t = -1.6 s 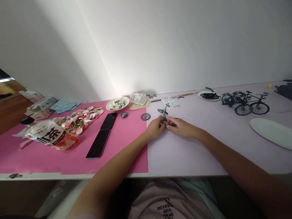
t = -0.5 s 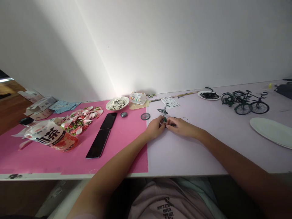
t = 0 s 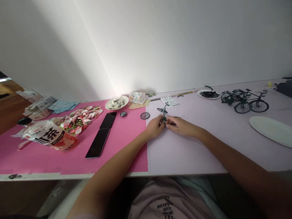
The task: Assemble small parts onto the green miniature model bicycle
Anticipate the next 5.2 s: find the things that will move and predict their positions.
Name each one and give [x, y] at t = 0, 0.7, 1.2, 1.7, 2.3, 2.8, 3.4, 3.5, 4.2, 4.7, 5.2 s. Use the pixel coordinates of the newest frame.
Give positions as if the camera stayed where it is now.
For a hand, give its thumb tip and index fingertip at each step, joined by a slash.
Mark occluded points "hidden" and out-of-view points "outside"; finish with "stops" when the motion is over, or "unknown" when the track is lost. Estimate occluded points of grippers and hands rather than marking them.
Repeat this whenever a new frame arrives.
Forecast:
curved dark green miniature fender: [172, 124] [172, 124] [172, 124] [172, 124] [172, 124] [172, 124] [171, 123] [170, 121] [176, 108] stops
right hand: [167, 126]/[167, 126] [167, 127]/[167, 126] [167, 127]/[168, 126] [167, 127]/[168, 126] [167, 127]/[167, 126] [167, 127]/[168, 126] [168, 124]/[169, 126] [169, 122]/[169, 126] [180, 107]/[176, 108] [180, 107]/[176, 108] [175, 112]/[172, 109]

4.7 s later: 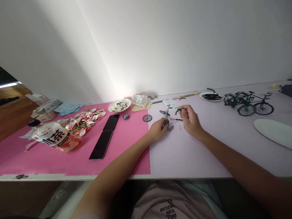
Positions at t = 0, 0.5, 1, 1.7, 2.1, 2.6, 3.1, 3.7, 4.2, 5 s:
green miniature bicycle frame: [167, 116] [166, 116] [163, 115] [160, 115] [161, 116] [161, 116] [161, 117] [163, 117] [164, 115] [146, 104]
curved dark green miniature fender: [178, 111] [177, 111] [175, 128] [176, 120] [188, 119] [189, 121] [185, 125] [182, 130] [204, 114] [184, 108]
left hand: [167, 125]/[169, 123] [168, 125]/[168, 124] [167, 121]/[166, 123] [167, 120]/[163, 120] [167, 120]/[164, 121] [168, 121]/[165, 121] [169, 122]/[166, 122] [170, 124]/[167, 127] [167, 121]/[168, 121] [149, 106]/[150, 108]
right hand: [182, 109]/[179, 111] [178, 115]/[174, 111] [174, 130]/[169, 130] [171, 119]/[174, 120] [172, 116]/[172, 113] [170, 119]/[170, 117] [169, 121]/[171, 122] [166, 125]/[168, 126] [196, 99]/[189, 104] [184, 112]/[182, 109]

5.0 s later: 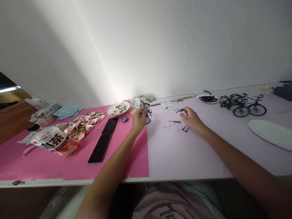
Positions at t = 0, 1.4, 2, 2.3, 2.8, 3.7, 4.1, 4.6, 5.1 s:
green miniature bicycle frame: [144, 107] [156, 115] [161, 116] [160, 116] [160, 116] [158, 117] [159, 118] [160, 119] [161, 119]
curved dark green miniature fender: [182, 110] [172, 125] [172, 123] [172, 123] stops
left hand: [147, 109]/[149, 111] [159, 115]/[160, 117] [163, 114]/[165, 118] [163, 114]/[164, 117] [163, 114]/[164, 117] [162, 115]/[162, 117] [163, 117]/[162, 120] [166, 121]/[166, 123] [165, 121]/[166, 122]
right hand: [181, 114]/[180, 111] [171, 118]/[169, 125] [165, 123]/[166, 124] [166, 122]/[167, 123] [167, 121]/[168, 124] [168, 122]/[170, 123] [170, 119]/[169, 121] [167, 122]/[166, 121] [169, 121]/[166, 120]

